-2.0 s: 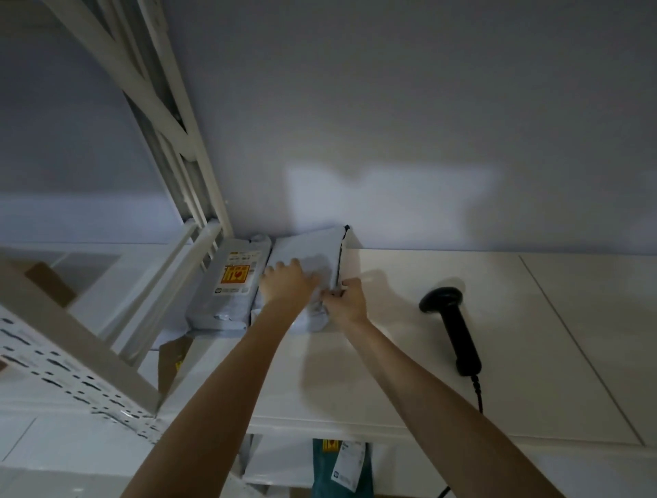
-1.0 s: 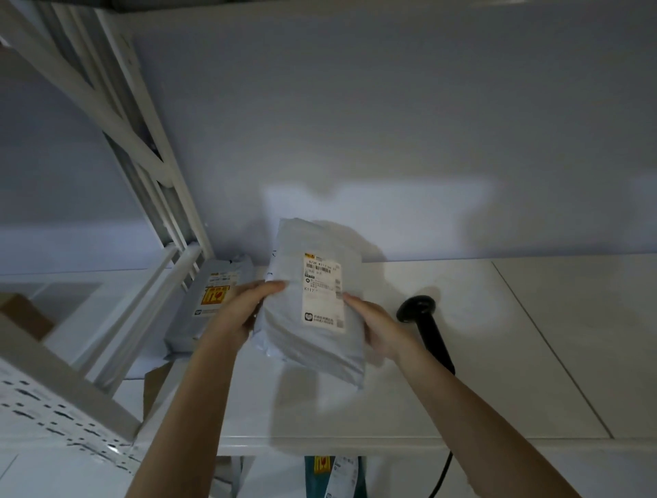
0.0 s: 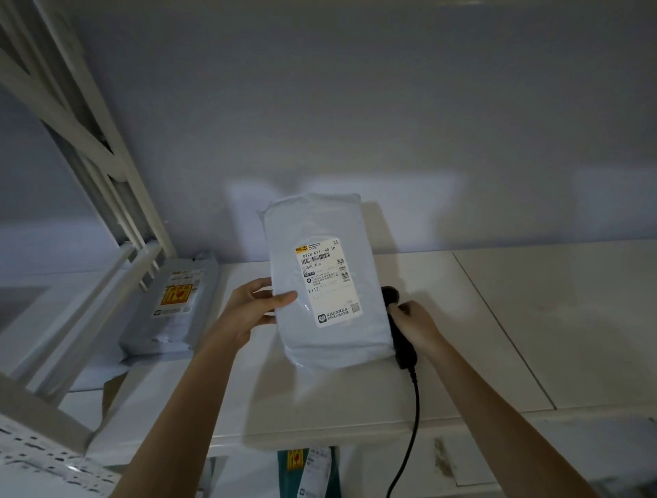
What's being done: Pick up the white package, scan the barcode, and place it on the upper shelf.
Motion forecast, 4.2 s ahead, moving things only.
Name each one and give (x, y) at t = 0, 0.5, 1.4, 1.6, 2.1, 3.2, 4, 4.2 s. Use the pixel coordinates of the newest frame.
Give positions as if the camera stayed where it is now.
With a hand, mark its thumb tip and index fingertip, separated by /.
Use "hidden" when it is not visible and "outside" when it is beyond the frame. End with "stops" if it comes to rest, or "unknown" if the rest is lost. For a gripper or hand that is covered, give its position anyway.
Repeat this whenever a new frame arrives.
large white mailer bag with shipping label: (326, 281) (326, 265) (329, 265) (327, 266) (306, 276) outside hidden hidden
black corded barcode scanner: (398, 327) (415, 308) (376, 288) (382, 286) (386, 313) (381, 308) stops
left hand: (296, 294)/(287, 280) (300, 283)/(290, 270) (314, 283)/(299, 267) (309, 285)/(297, 270) (272, 281)/(259, 271) outside unknown
right hand: (387, 305)/(402, 320) (400, 307)/(404, 300) (361, 299)/(369, 300) (366, 293)/(373, 295) (370, 302)/(376, 314) outside unknown

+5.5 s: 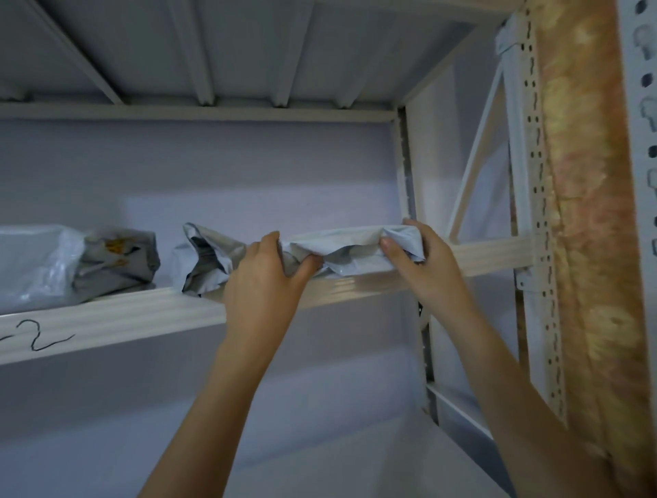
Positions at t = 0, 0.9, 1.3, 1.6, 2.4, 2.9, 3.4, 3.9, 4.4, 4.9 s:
left hand: (318, 249)/(281, 235) (306, 349)/(288, 306) outside outside outside outside outside outside outside outside
right hand: (383, 237)/(395, 220) (361, 332)/(355, 301) outside outside outside outside outside outside outside outside

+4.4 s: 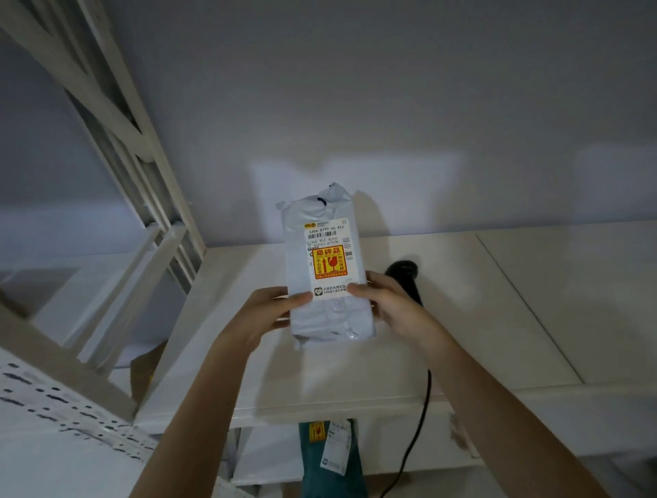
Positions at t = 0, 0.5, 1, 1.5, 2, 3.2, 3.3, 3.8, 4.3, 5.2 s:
small white mailer bag with fragile sticker: (326, 267) (359, 262) (358, 255) (376, 257) (368, 257) (482, 276) (541, 284) outside hidden hidden
black corded barcode scanner: (408, 284) (412, 298) (455, 273) (436, 277) (456, 262) (415, 279) (415, 279) (415, 279) hidden hidden
left hand: (312, 296)/(305, 292) (344, 292)/(335, 281) (347, 288)/(332, 275) (369, 290)/(351, 277) (363, 288)/(345, 278) (461, 273)/(451, 279) (518, 280)/(505, 284) outside unknown
right hand: (343, 290)/(339, 277) (396, 291)/(405, 301) (433, 281)/(437, 272) (419, 289)/(422, 289) (442, 260)/(446, 263) (520, 310)/(530, 271) (597, 317)/(601, 282) unknown

